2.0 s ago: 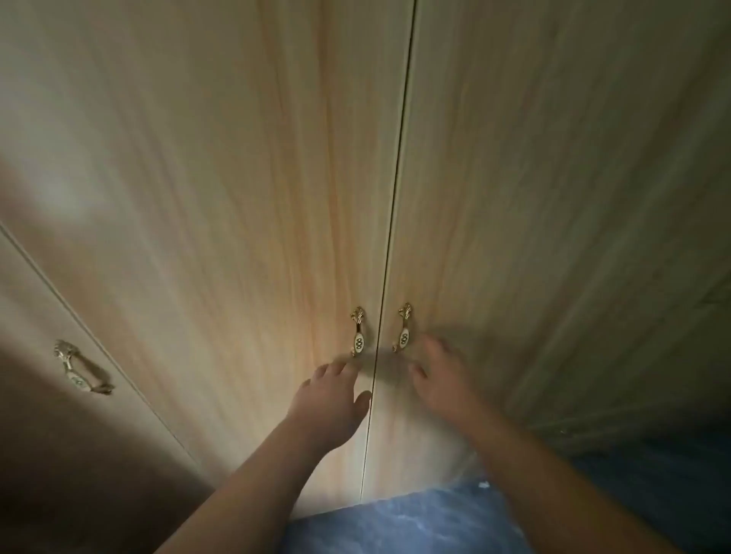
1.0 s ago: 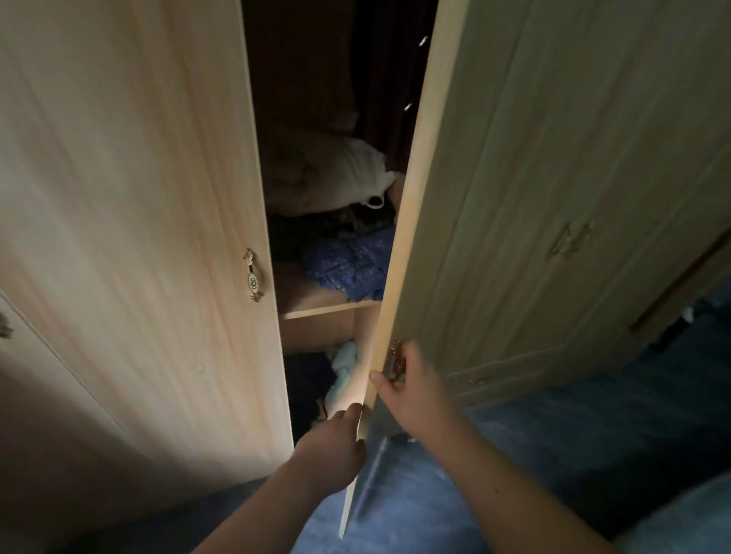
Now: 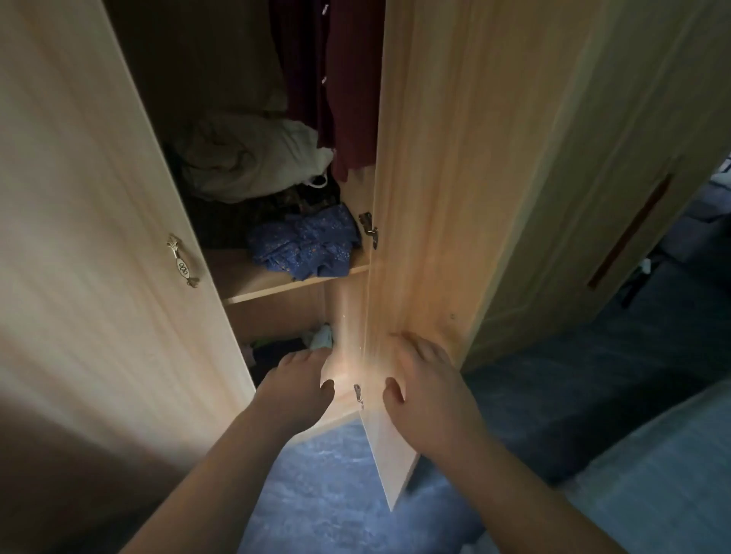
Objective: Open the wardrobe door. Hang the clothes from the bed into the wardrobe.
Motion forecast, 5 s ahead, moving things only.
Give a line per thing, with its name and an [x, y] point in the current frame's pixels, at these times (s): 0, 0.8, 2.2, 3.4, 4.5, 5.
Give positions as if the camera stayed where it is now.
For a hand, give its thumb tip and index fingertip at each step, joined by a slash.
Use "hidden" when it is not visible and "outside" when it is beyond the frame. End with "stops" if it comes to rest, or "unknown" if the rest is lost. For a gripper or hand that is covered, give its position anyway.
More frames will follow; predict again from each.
wooden wardrobe door: [97, 263] outside outside hidden hidden hidden
left hand: [330, 377]/[332, 353] [191, 270]/[181, 254] outside outside outside outside
right hand: [389, 377]/[391, 334] [223, 303]/[232, 268] outside unknown

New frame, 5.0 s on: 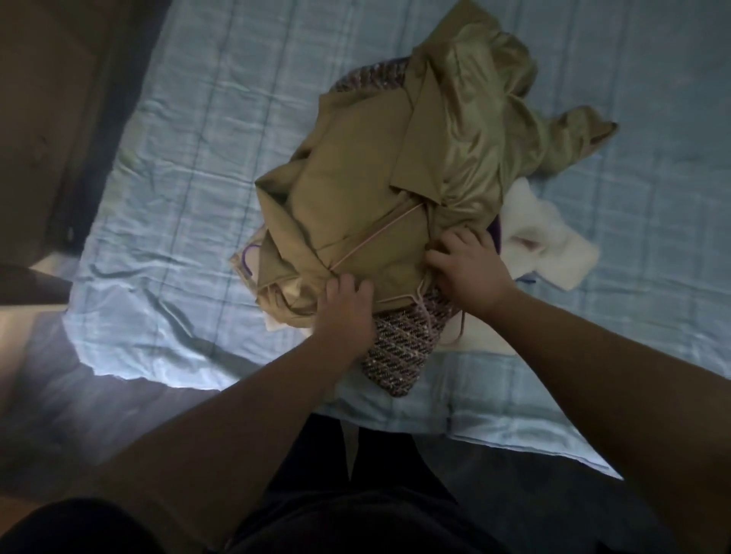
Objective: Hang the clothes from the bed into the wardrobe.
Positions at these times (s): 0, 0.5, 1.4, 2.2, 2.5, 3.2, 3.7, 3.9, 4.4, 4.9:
left hand: [367, 317]/[363, 293] [288, 230]/[292, 194] unknown
right hand: [437, 276]/[434, 265] [443, 180]/[445, 144] unknown

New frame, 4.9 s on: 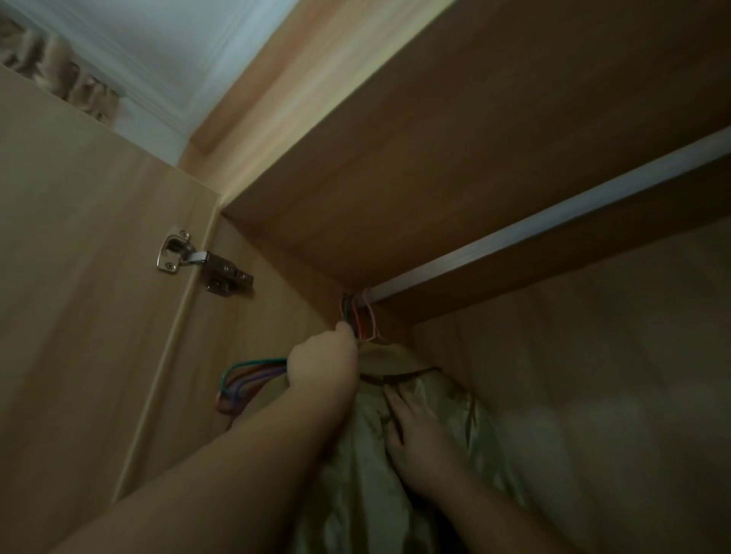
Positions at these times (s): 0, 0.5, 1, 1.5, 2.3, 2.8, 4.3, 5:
olive jacket on pink hanger: [383, 457] outside outside stops
left hand: [340, 345]/[343, 344] [388, 541]/[388, 461] unknown
right hand: [385, 418]/[385, 382] [429, 532]/[424, 455] unknown

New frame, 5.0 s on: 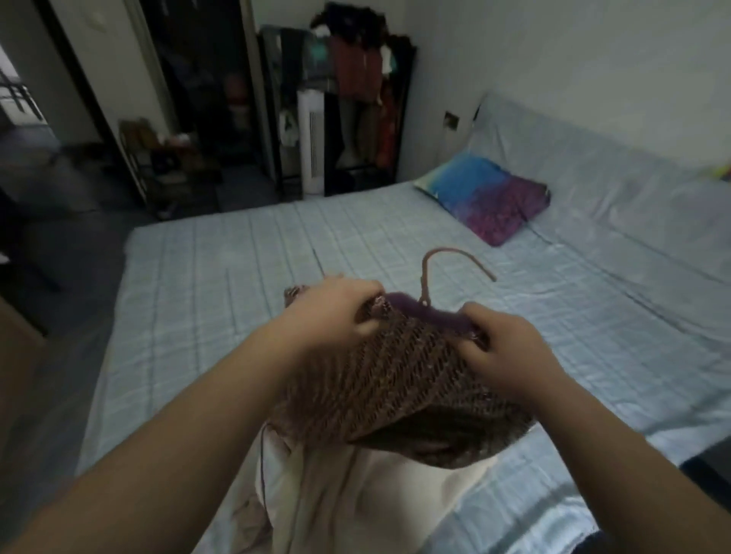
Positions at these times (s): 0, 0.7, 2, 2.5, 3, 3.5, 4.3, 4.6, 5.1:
purple tweed jacket on hanger: [394, 383] [397, 412] outside hidden hidden hidden hidden hidden hidden
left hand: [382, 322]/[382, 304] [370, 281]/[358, 271] unknown
right hand: [454, 342]/[463, 333] [466, 292]/[463, 283] outside unknown

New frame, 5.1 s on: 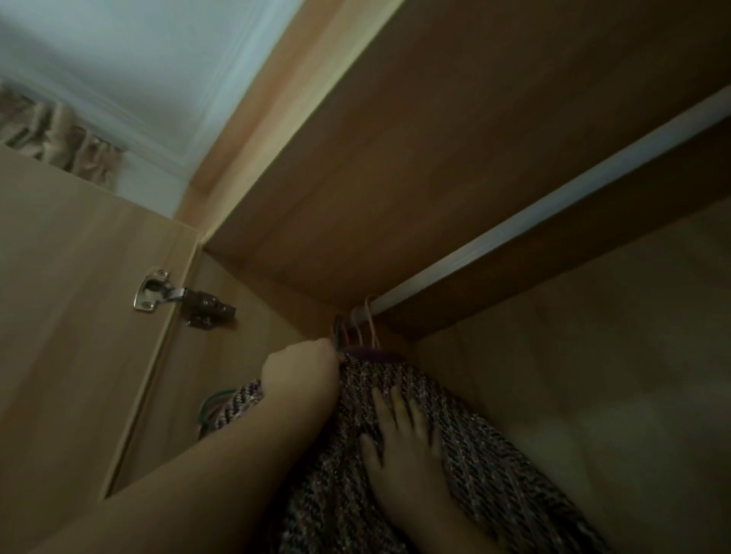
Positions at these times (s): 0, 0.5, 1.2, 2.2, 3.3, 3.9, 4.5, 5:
purple tweed jacket on hanger: [383, 463] [364, 549] outside hidden hidden hidden hidden hidden
left hand: [328, 350]/[323, 365] [344, 460]/[355, 399] unknown
right hand: [363, 431]/[377, 385] [371, 504]/[384, 446] unknown

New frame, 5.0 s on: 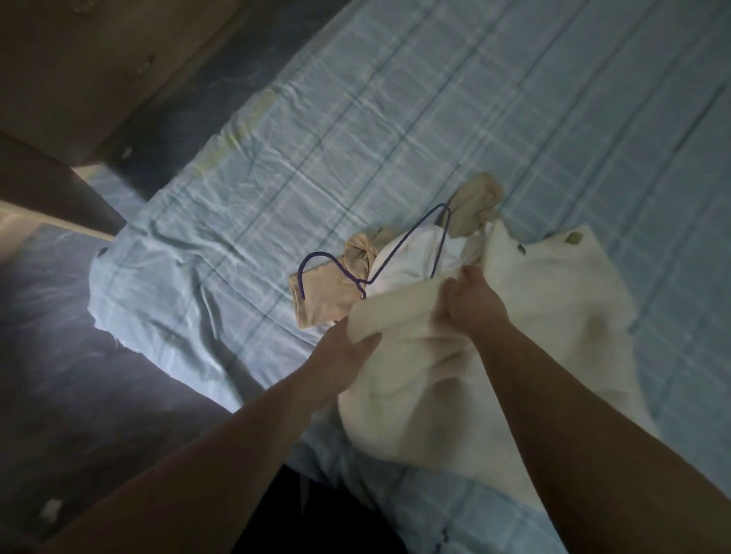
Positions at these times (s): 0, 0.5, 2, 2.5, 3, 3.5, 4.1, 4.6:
cream buttoned jacket: [491, 360] [543, 355] outside outside hidden hidden hidden hidden
purple wire hanger: [383, 272] [472, 271] hidden hidden hidden hidden hidden hidden
left hand: [379, 329]/[375, 316] [432, 401]/[491, 355] outside unknown
right hand: [454, 282]/[462, 274] [500, 375]/[515, 332] unknown

